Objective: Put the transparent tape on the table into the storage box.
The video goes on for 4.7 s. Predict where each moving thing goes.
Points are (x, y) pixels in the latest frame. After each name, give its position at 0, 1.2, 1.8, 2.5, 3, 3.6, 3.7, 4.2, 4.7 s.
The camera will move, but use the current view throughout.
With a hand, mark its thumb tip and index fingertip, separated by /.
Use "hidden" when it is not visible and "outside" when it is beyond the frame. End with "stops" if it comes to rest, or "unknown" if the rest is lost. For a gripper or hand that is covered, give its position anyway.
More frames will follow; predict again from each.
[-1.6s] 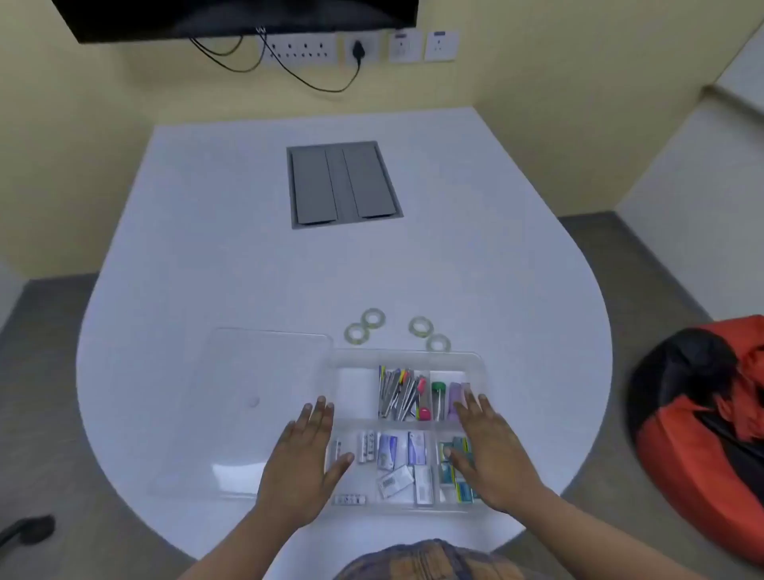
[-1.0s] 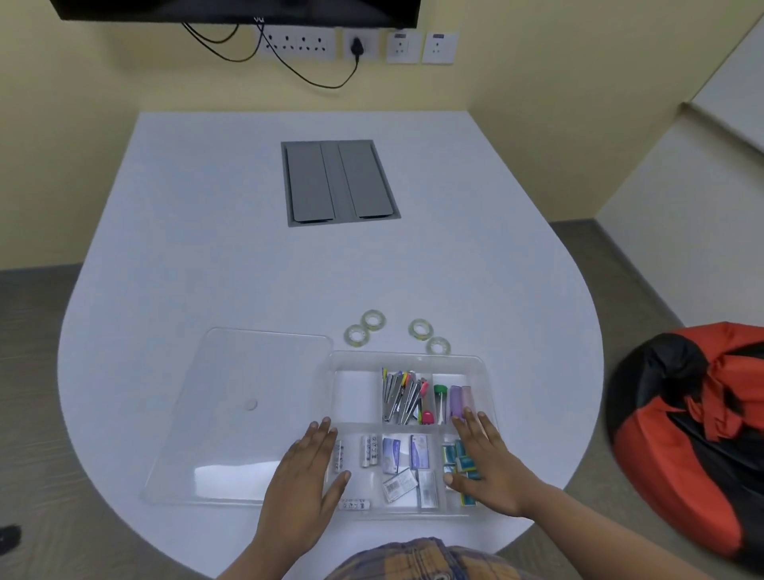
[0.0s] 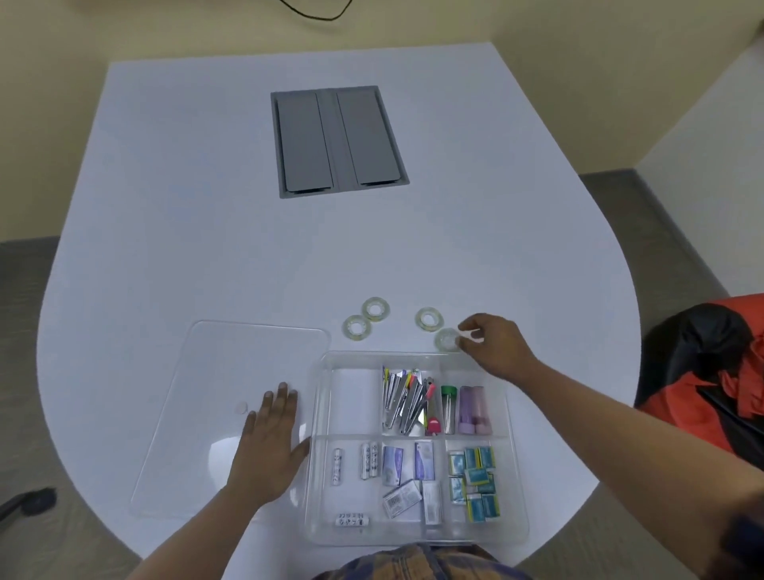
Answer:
transparent tape roll: (449, 341) (388, 370) (359, 414) stops
transparent tape roll: (429, 319) (429, 319) (429, 319) (429, 319) (429, 319) (427, 317) (428, 316) (367, 358) (352, 409)
right hand: (458, 341)/(461, 331) (381, 387)/(380, 353) (379, 414)/(358, 398) (374, 422)/(361, 396) (375, 354)/(375, 342) (423, 329)/(432, 301) (423, 327)/(431, 305) (368, 377)/(356, 341) (359, 420)/(344, 388)

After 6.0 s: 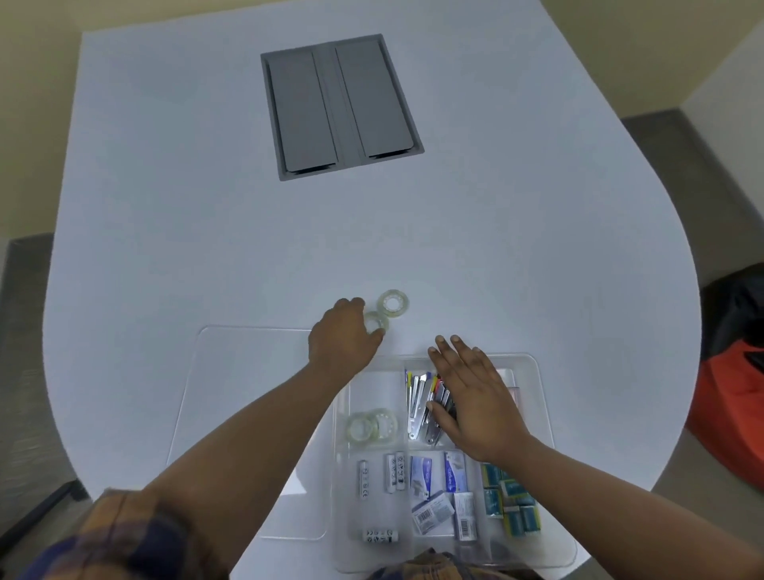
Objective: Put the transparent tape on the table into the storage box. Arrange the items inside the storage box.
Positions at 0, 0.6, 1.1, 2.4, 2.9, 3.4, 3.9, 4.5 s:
transparent tape roll: (375, 323) (376, 312) (383, 411) stops
transparent tape roll: (393, 303) (393, 303) (393, 303) (392, 302) (384, 309) (364, 376) (373, 406) (360, 401)
left hand: (381, 329)/(360, 311) (390, 326)/(372, 313) (390, 429)/(386, 387) (397, 320)/(383, 284) (386, 321)/(379, 289) (369, 398)/(361, 357) (376, 420)/(362, 391) (312, 478)/(275, 423)
right hand: (431, 397)/(434, 348) (433, 396)/(435, 346) (434, 395)/(435, 346) (434, 394)/(434, 346) (433, 394)/(434, 346) (431, 397)/(435, 346) (446, 450)/(460, 393) (449, 469)/(459, 403)

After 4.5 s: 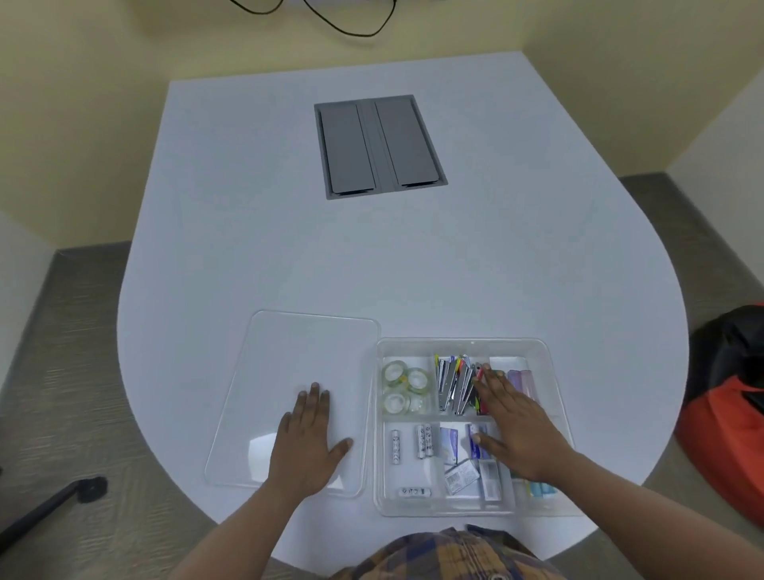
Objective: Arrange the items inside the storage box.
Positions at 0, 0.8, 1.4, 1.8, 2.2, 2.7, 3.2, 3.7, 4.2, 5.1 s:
transparent tape roll: (395, 403) (395, 403) (395, 403) (395, 403) (395, 403) (395, 403) (395, 403) (403, 401) (416, 402) (409, 403)
transparent tape roll: (417, 380) (411, 378) (401, 369) (400, 368) (395, 368) (389, 369) (390, 363) stops
right hand: (472, 431)/(482, 374) (419, 385)/(417, 374) (413, 387)/(414, 379) (413, 377)/(408, 367) (419, 379)/(403, 364) (388, 376)/(395, 361) (399, 367)/(399, 359) (409, 391)/(409, 379) (429, 380)/(416, 376) (421, 392)/(422, 390)

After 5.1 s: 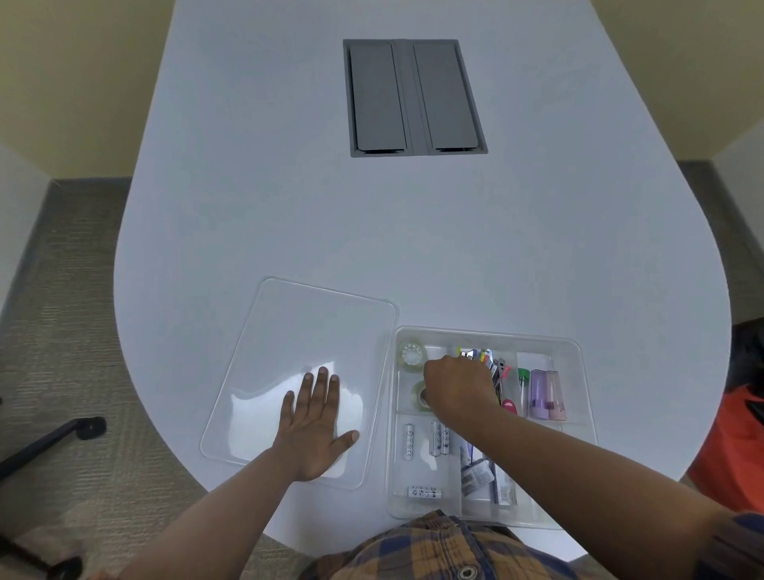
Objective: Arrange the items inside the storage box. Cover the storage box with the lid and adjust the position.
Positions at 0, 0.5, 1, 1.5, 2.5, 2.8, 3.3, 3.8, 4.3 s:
transparent tape roll: (425, 396) (423, 394) (431, 379) stops
clear plastic lid: (303, 379) (303, 379) (303, 379) (303, 379) (328, 304) (447, 290) (503, 358) (496, 381) (480, 395)
left hand: (354, 429)/(328, 376) (355, 429)/(327, 377) (355, 428)/(324, 375) (373, 502)/(360, 431) (277, 356)/(286, 329) (377, 345)/(384, 315) (442, 329)/(440, 272) (415, 416)/(402, 387) (402, 422)/(390, 399)
right hand: (440, 387)/(440, 384) (431, 388)/(440, 380) (442, 477)/(458, 408) (444, 456)/(462, 397) (511, 442)/(515, 384) (609, 383)/(657, 318) (695, 386)/(691, 370) (635, 422)/(621, 405) (598, 429)/(595, 412)

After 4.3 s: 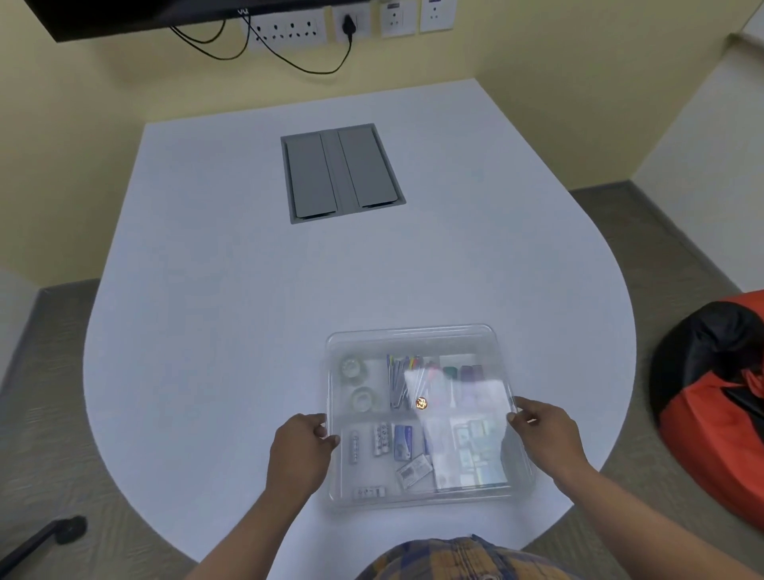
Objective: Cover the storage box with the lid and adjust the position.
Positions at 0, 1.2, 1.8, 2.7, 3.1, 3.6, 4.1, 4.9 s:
clear plastic lid: (421, 408) (421, 417) (417, 409) (413, 386) stops
clear compartment storage box: (424, 417) (424, 417) (417, 407) (414, 388) stops
left hand: (335, 435)/(325, 417) (351, 451)/(344, 351) (339, 451)/(343, 346) (340, 460)/(328, 380) (337, 464)/(330, 384) (327, 377)/(326, 403) (336, 374)/(328, 396) (387, 398)/(334, 323)
right hand: (511, 413)/(511, 400) (480, 421)/(486, 334) (491, 436)/(483, 329) (505, 448)/(490, 366) (504, 451)/(488, 370) (495, 376)/(491, 394) (497, 374)/(494, 392) (445, 363)/(472, 321)

